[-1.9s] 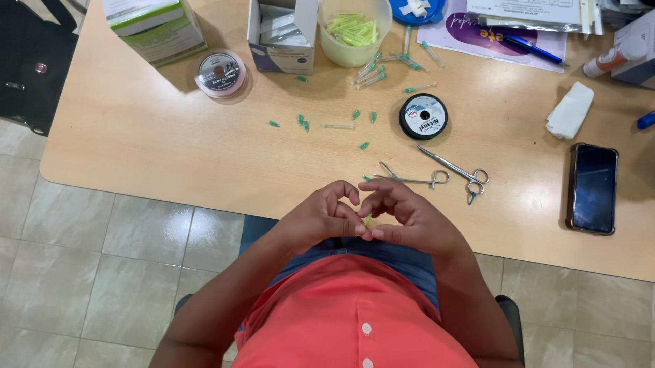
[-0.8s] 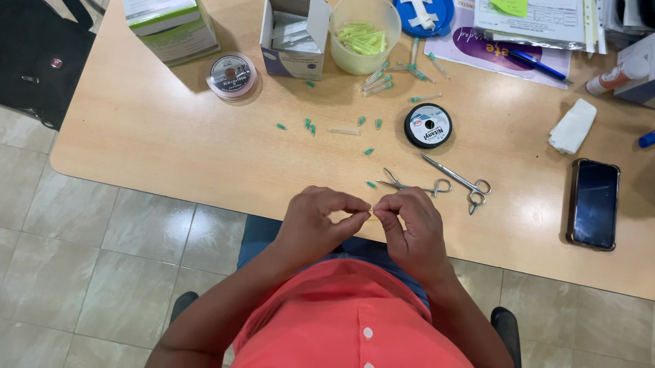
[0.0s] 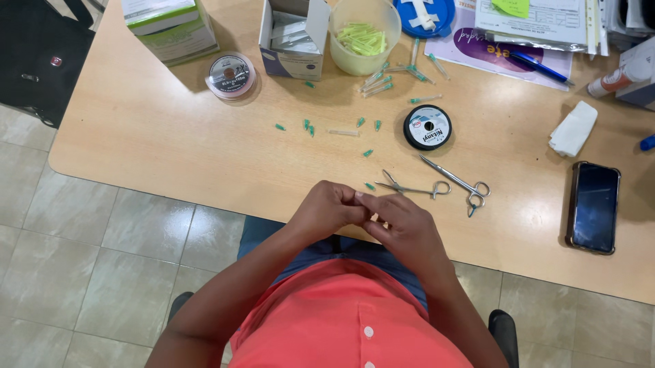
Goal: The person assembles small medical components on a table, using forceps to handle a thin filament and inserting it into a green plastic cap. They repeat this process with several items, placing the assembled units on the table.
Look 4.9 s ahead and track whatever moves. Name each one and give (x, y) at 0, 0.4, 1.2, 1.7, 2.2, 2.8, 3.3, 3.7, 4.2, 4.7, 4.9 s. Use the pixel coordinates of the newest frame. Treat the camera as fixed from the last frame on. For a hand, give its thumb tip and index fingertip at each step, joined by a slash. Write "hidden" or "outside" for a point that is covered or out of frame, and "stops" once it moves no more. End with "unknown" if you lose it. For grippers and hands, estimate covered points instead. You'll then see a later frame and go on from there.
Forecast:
yellow-green needle with thread: hidden hidden hidden hidden hidden (371, 205) (403, 194) (396, 192) (392, 198) (391, 203) (389, 210)
clear needle cap: (344, 132) (344, 132) (344, 132) (344, 132) (344, 132) (344, 132) (348, 139) (381, 184) (379, 192) (363, 186) (364, 199)
left hand: (369, 213)/(367, 215) (361, 225)/(364, 221) (364, 210)/(363, 215) (368, 218)/(367, 215) (369, 218)/(366, 216) (368, 208)/(367, 207) (339, 138)/(339, 135) (365, 178)/(371, 183) (370, 185)/(374, 189) (374, 205)/(377, 192) (384, 212)/(385, 210)
right hand: (364, 218)/(360, 197) (364, 224)/(362, 219) (364, 218)/(364, 196) (365, 213)/(362, 206) (368, 215)/(368, 211) (375, 202)/(374, 203) (409, 190)/(407, 192) (401, 191)/(403, 195) (400, 194)/(399, 200) (401, 199)/(399, 206) (394, 205)/(392, 211)

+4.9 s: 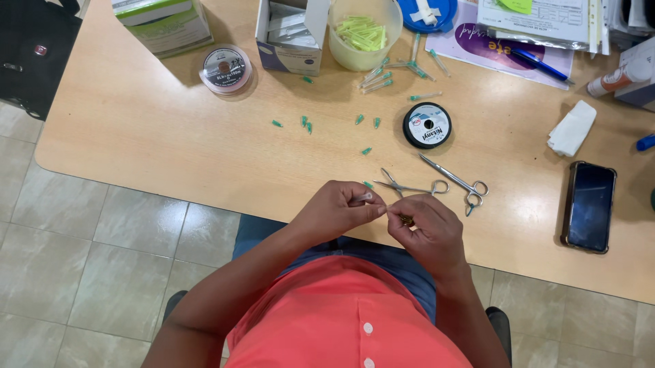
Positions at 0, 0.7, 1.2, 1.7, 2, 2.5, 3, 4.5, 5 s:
clear needle cap: (363, 198) (360, 195) (360, 196) (371, 203) (376, 206) (378, 207) (386, 208) (384, 202) (387, 203)
left hand: (383, 212)/(384, 209) (378, 212)/(377, 211) (380, 216)/(377, 215) (363, 206)/(377, 191) (367, 208)/(381, 193) (375, 209)/(387, 200) (380, 213)/(380, 218) (373, 198)/(388, 195) (380, 203)/(382, 186)
right hand: (393, 205)/(392, 211) (387, 208)/(388, 208) (384, 210)/(383, 208) (392, 207)/(392, 207) (388, 207)/(389, 209) (391, 206)/(388, 207) (386, 213)/(389, 197) (391, 212)/(393, 206) (383, 207)/(389, 191)

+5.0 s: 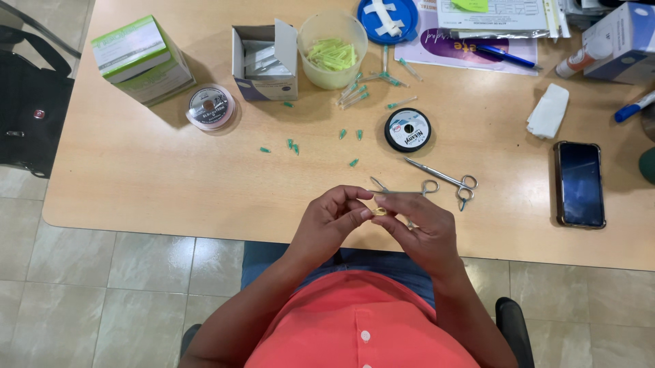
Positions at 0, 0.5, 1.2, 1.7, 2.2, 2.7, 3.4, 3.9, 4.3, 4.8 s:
black thread spool: (407, 130) (407, 130) (407, 130) (407, 130) (407, 130) (407, 130) (408, 127) (407, 122) (391, 127) (405, 104)
yellow-green needle with thread: (379, 212) (385, 204) (381, 194) (377, 174) (376, 164) hidden hidden hidden hidden hidden
clear needle cap: (372, 212) (379, 203) (377, 192) (374, 174) hidden hidden hidden hidden hidden hidden
left hand: (371, 212)/(371, 195) (378, 204)/(376, 189) (380, 199)/(377, 185) (374, 183)/(369, 171) (374, 172)/(371, 159) (333, 66)/(353, 48) (379, 150)/(380, 145) (353, 137)/(358, 129) (335, 134)/(339, 137) (326, 139)/(330, 140)
right hand: (373, 216)/(376, 200) (391, 206)/(391, 200) (386, 198)/(389, 192) (380, 176)/(384, 173) (377, 162)/(380, 163) (398, 160)/(395, 145) (408, 142)/(416, 141) (379, 179)/(383, 179) (376, 177)/(378, 172) (390, 151)/(393, 151)

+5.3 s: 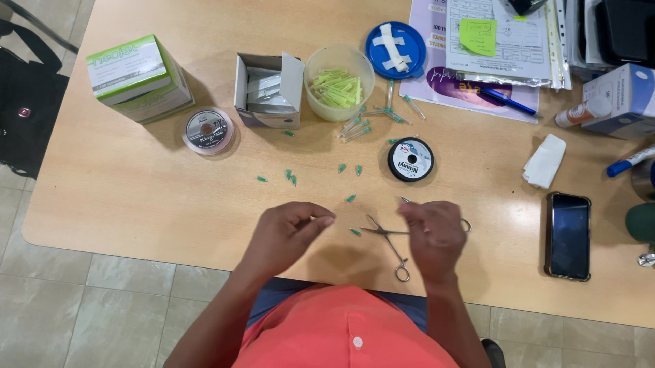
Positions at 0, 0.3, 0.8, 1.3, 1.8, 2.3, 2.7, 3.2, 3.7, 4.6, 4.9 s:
steel scissors: (438, 220) (438, 220) (438, 220) (438, 220) (438, 220) (438, 220) (438, 220) (437, 222) (439, 233) (365, 229) (371, 213)
left hand: (329, 219)/(333, 215) (280, 196)/(285, 193) (279, 174)/(283, 177) (329, 208)/(337, 212) (254, 189)/(255, 185) (366, 195)/(368, 185) (337, 193)/(333, 195) (352, 202)/(347, 200) (357, 206)/(352, 204) (371, 209)/(377, 205) (366, 202)/(376, 201)
right hand: (401, 207)/(400, 211) (418, 199)/(419, 200) (388, 202)/(388, 201) (369, 211)/(370, 209) (388, 186)/(387, 183) (367, 192)/(367, 188) (377, 187)/(378, 187) (453, 245)/(449, 223) (443, 259)/(456, 244) (379, 244)/(372, 220) (371, 239)/(371, 209)

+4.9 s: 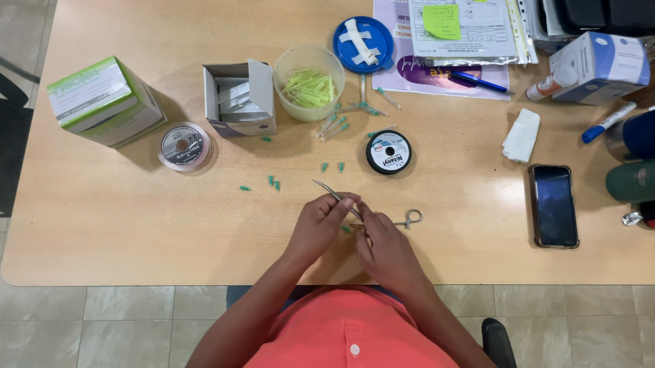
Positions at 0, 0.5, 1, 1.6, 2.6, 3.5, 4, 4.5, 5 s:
steel scissors: (347, 204) (391, 211) (368, 200) (339, 217) (381, 186) stops
green-hub needle: hidden hidden hidden hidden hidden (322, 195) (327, 206) (334, 215) (360, 203)
clear needle cap: hidden hidden hidden hidden hidden (302, 191) (306, 196) (280, 184) (329, 198)
left hand: (350, 197)/(360, 194) (323, 184)/(331, 183) (322, 192)/(328, 192) (337, 210)/(344, 215) (306, 203)/(320, 203) (318, 191)/(323, 185) (313, 191)/(320, 189) (276, 177)/(287, 175) (314, 185)/(291, 172)
right hand: (361, 233)/(357, 203) (400, 236)/(377, 251) (356, 212)/(364, 228) (361, 253)/(352, 234) (364, 161)/(362, 154) (324, 203)/(324, 189) (333, 210)/(334, 211) (339, 221)/(342, 228) (361, 208)/(358, 211)

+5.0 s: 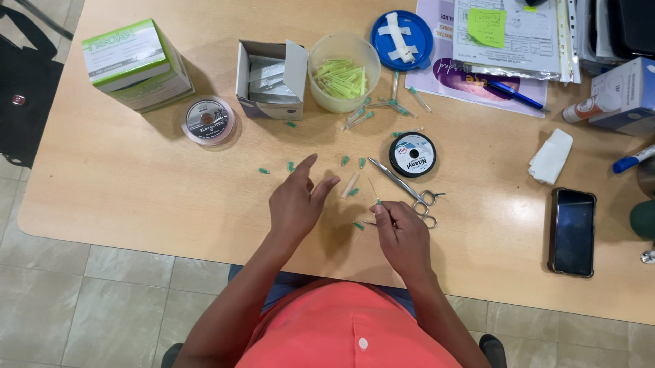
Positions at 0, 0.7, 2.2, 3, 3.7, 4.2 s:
green-hub needle: (378, 200) (329, 206) (345, 208) (338, 221) (322, 203) (325, 209)
thin clear filament: hidden (353, 242) (361, 234) (354, 220) (363, 220) (363, 223)
left hand: (335, 176)/(312, 159) (326, 195)/(336, 197) (343, 209)/(349, 214) (346, 224)/(350, 214) (333, 206)/(341, 203) (333, 210)/(344, 206)
right hand: (379, 206)/(374, 208) (375, 207)/(369, 197) (382, 208)/(381, 207) (360, 219)/(359, 220) (376, 220)/(379, 219) (372, 222)/(377, 223)

